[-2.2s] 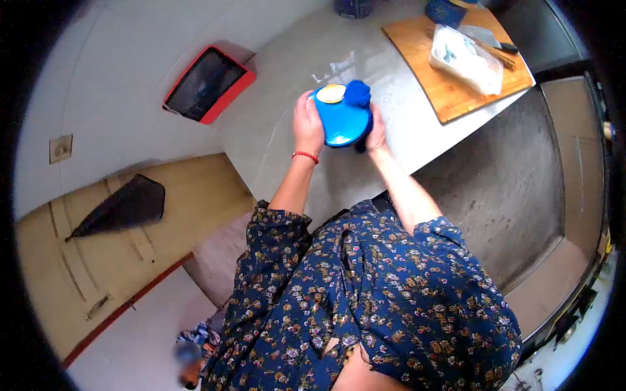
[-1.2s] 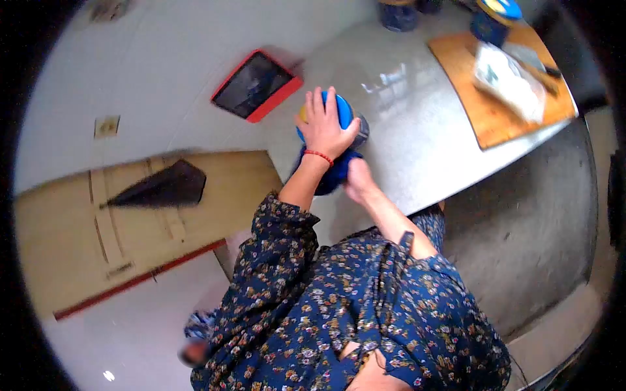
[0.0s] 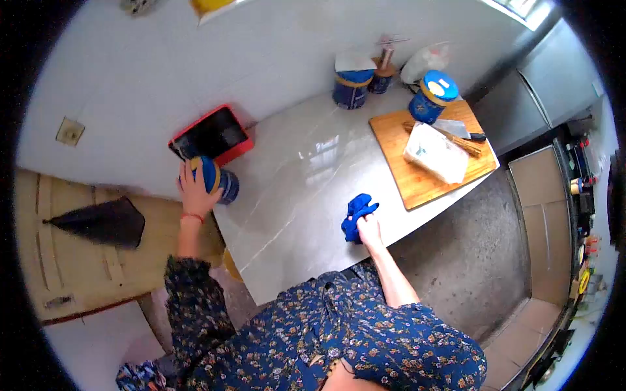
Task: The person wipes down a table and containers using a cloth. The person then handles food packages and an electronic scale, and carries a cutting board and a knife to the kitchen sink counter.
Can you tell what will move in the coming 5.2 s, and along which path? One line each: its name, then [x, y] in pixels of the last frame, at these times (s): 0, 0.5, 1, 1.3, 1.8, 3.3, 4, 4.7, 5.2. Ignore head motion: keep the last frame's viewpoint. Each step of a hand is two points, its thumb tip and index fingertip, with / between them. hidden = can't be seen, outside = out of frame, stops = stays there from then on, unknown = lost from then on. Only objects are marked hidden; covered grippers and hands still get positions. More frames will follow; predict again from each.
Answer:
blue tin with labeled blue and gold lid: [432, 97] [432, 97] [435, 91] [430, 76] [332, 210] [317, 211] [325, 197] [332, 199] [329, 185]
blue cloth: [358, 216] [450, 136] [452, 96] [453, 80] [362, 202] [309, 200] [368, 216] [317, 177] [330, 167]
left hand: [219, 189]/[199, 162] [394, 128]/[379, 109] [423, 80]/[416, 82] [416, 71]/[409, 66] [314, 216]/[303, 208] [308, 212]/[298, 199] [308, 202]/[298, 183] [356, 201]/[328, 181] [355, 189]/[336, 162]
right hand: [356, 217]/[353, 212] [472, 130]/[467, 122] [451, 80]/[445, 82] [451, 74]/[447, 73] [357, 195]/[355, 197] [315, 200]/[313, 177] [373, 189]/[364, 190] [305, 176]/[303, 179] [311, 171]/[308, 178]

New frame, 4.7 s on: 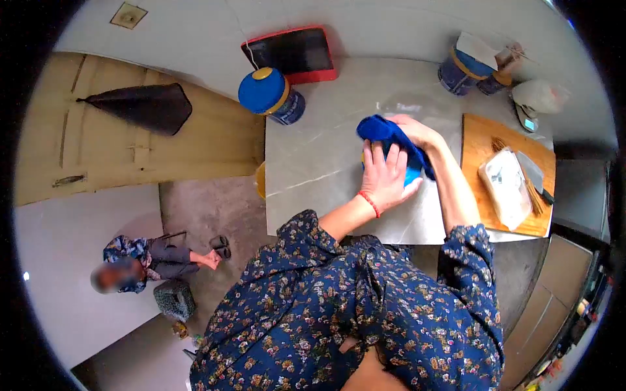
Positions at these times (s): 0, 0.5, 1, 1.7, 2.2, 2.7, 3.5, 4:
blue tin with labeled blue and gold lid: [395, 166] [405, 148] [407, 147] [405, 154] [409, 143] [402, 147] [392, 146] [394, 149]
blue cloth: [391, 137] [409, 130] [430, 178] [418, 192] [401, 179] [419, 173] [402, 173] [380, 182]
left hand: [417, 182]/[402, 148] [421, 170]/[418, 134] [422, 163]/[423, 133] [425, 166]/[415, 132] [418, 165]/[426, 124] [429, 148]/[401, 107] [418, 128]/[368, 106] [410, 134]/[361, 115]
right hand: [380, 131]/[375, 132] [386, 127]/[380, 132] [415, 165]/[418, 148] [406, 161]/[396, 146] [426, 149]/[415, 134] [423, 154]/[424, 140] [403, 156]/[397, 147] [403, 165]/[386, 141]

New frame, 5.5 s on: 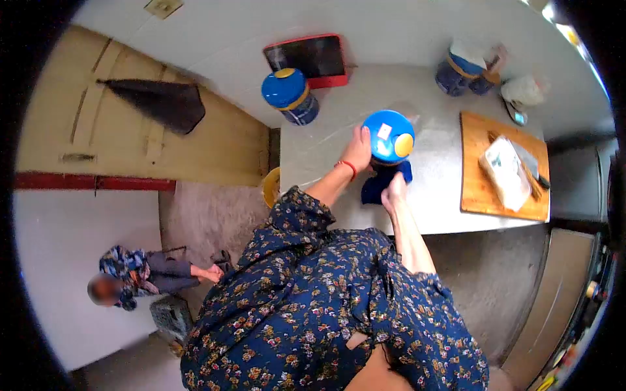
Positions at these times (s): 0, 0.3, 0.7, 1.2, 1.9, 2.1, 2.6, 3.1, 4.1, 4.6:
blue tin with blue and gold lid: [290, 96] [290, 96] [290, 96] [290, 96] [290, 96] [290, 96] [290, 106] [284, 115] [289, 96] [289, 96]
blue tin with labeled blue and gold lid: [387, 140] [376, 147] [321, 145] [309, 158] [286, 166] [290, 161] [290, 161] [290, 161] [287, 152] [283, 136]
blue cloth: [385, 184] [394, 181] [368, 159] [357, 174] [366, 159] [372, 147] stops
left hand: [364, 128]/[358, 124] [362, 168]/[345, 164] [325, 170]/[293, 133] [296, 152]/[272, 134] [268, 159]/[265, 156] [272, 153]/[269, 149] [259, 114]/[260, 112] [252, 107]/[251, 112] [270, 159]/[266, 151] [267, 145]/[266, 144]
right hand: [394, 167]/[384, 158] [406, 150]/[393, 149] [363, 135]/[356, 142] [340, 163]/[340, 164] [353, 141]/[358, 135] [338, 128]/[336, 100] [296, 103]/[290, 82] [301, 113]/[293, 81] [294, 143]/[297, 132] [337, 143]/[342, 135]

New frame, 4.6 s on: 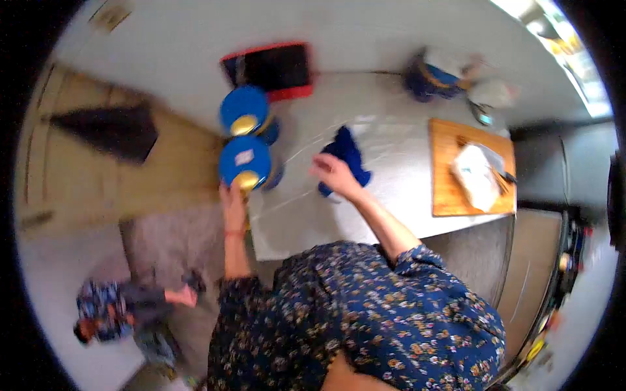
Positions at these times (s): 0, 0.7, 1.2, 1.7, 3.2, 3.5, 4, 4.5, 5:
blue tin with labeled blue and gold lid: [431, 75] [431, 75] [436, 78] [441, 80] [263, 244] [262, 238] stops
white plastic dough scraper: [444, 60] [444, 60] [444, 60] [444, 63] [253, 227] [253, 224] [250, 226] [239, 249] [230, 261]
clear plastic cup: hidden [451, 54] [451, 54] [456, 60] [262, 248] [266, 227] [290, 208] [258, 127] [243, 112]
left hand: [234, 181]/[232, 175] [362, 170]/[353, 161] [425, 96]/[402, 94] [442, 56]/[434, 59] [242, 243]/[234, 227] [237, 241]/[230, 228] [234, 242]/[229, 240] [231, 270]/[226, 265] [229, 287]/[225, 278]
right hand: [311, 171]/[315, 159] [469, 63]/[469, 73] [464, 58]/[458, 63] [463, 65]/[454, 66] [270, 243]/[268, 217] [278, 230]/[282, 210] [306, 203]/[304, 197] [272, 119]/[275, 114] [260, 114]/[272, 105]

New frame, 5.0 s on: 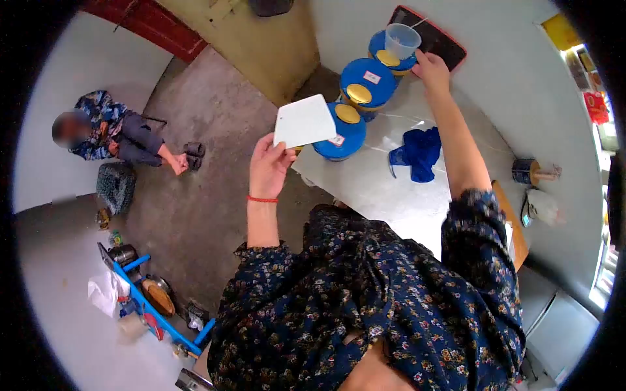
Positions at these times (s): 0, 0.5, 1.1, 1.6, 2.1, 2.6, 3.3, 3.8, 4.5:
blue tin with labeled blue and gold lid: [339, 133] [339, 133] [339, 133] [338, 125] [341, 118] [343, 122] [336, 129] [337, 134] [363, 133]
blue cloth: [418, 153] [418, 153] [417, 147] [397, 141] [315, 120] [383, 141] [358, 129] [371, 159] [353, 135]
white plastic dough scraper: [304, 121] [331, 93] [363, 76] [370, 67] stops
left hand: [280, 143]/[280, 134] [305, 110]/[306, 101] [337, 72]/[330, 66] [338, 152]/[309, 113] [335, 145]/[328, 116] [327, 145]/[320, 102] [317, 121]/[318, 106] [316, 113]/[320, 103] [361, 128]/[355, 104]
right hand: [415, 51]/[421, 55] [414, 149]/[412, 146] [421, 149]/[436, 135] [406, 137]/[408, 129] [332, 147]/[328, 130] [391, 140]/[390, 127] [345, 161]/[345, 139] [397, 142]/[383, 144] [383, 133]/[376, 125]

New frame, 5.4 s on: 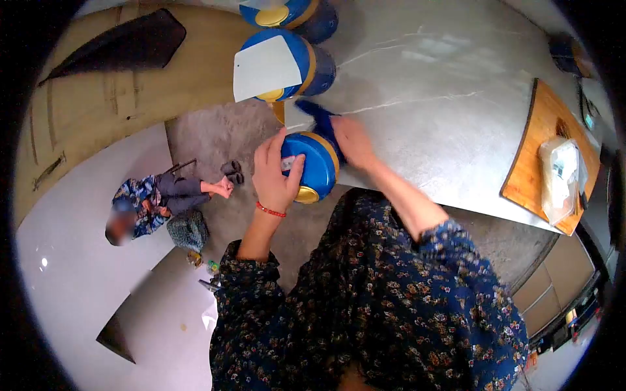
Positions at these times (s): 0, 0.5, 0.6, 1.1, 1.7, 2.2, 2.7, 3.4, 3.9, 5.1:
blue tin with labeled blue and gold lid: [309, 166] [357, 156] [369, 164] [390, 159] [408, 156] [410, 154] [405, 126] [433, 142] [434, 146] [289, 167]
blue cloth: [323, 123] [362, 94] [362, 94] [420, 148] [414, 147] [423, 112] [462, 152] [458, 142] [447, 143] [461, 174]
left hand: [300, 156]/[282, 130] [362, 182]/[314, 139] [373, 181]/[365, 127] [402, 158]/[395, 115] [411, 138]/[391, 102] [421, 130]/[393, 101] [394, 117]/[357, 108] [448, 126]/[444, 87] [454, 135]/[432, 82] [299, 191]/[244, 158]
right hand: [332, 124]/[328, 120] [363, 96]/[361, 100] [368, 101]/[366, 106] [417, 160]/[415, 140] [414, 156]/[408, 144] [442, 117]/[425, 111] [475, 159]/[461, 136] [454, 151]/[446, 133] [466, 141]/[464, 136] [457, 170]/[470, 158]

